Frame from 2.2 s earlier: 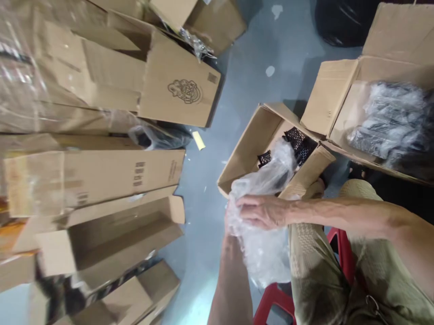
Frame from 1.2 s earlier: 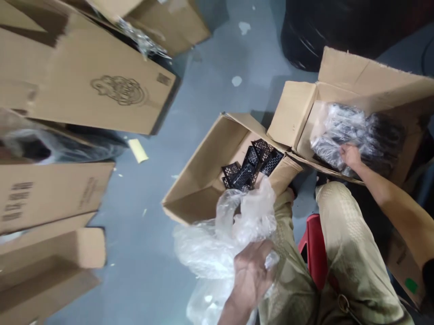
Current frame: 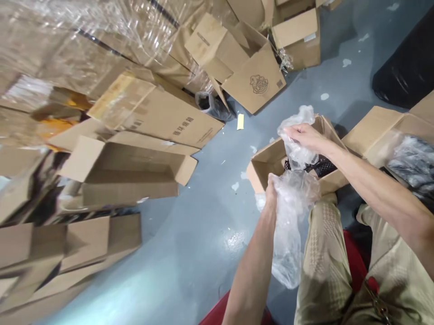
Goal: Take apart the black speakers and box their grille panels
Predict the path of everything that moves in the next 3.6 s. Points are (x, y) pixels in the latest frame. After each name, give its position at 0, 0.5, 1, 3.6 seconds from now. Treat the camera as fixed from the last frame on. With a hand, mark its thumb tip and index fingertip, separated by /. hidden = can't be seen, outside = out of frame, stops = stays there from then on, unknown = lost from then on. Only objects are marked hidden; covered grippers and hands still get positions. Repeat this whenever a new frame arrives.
bunch of clear plastic bags: (290, 221) (295, 188) (295, 172) (316, 178)
clear plastic wrapping bag: (300, 137) (280, 136) hidden hidden
left hand: (279, 168)/(282, 177) (281, 158)/(281, 161) (287, 152)/(282, 162) (339, 207)/(333, 206)
right hand: (280, 128)/(296, 139) (295, 125)/(294, 138) (302, 148)/(308, 149) (400, 156)/(402, 156)

